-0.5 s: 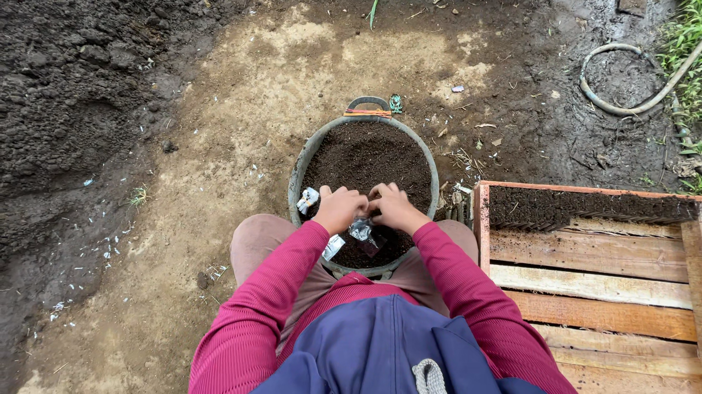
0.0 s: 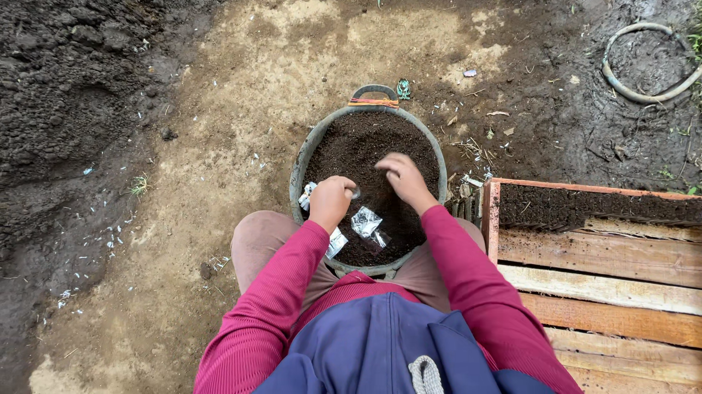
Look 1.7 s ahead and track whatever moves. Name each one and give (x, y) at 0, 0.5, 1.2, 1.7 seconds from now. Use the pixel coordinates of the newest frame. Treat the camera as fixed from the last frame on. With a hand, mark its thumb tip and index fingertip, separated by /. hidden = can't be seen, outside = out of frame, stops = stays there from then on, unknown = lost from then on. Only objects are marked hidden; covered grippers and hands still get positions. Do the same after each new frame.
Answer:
small clear plastic seedling bag: (353, 193) (369, 196) (377, 192) (373, 198)
left hand: (347, 190)/(354, 189) (369, 198)/(371, 196) (379, 209)/(377, 207) (365, 205)/(366, 188)
right hand: (389, 181)/(374, 170) (383, 176)/(383, 177) (380, 170)/(374, 175) (374, 211)/(374, 191)

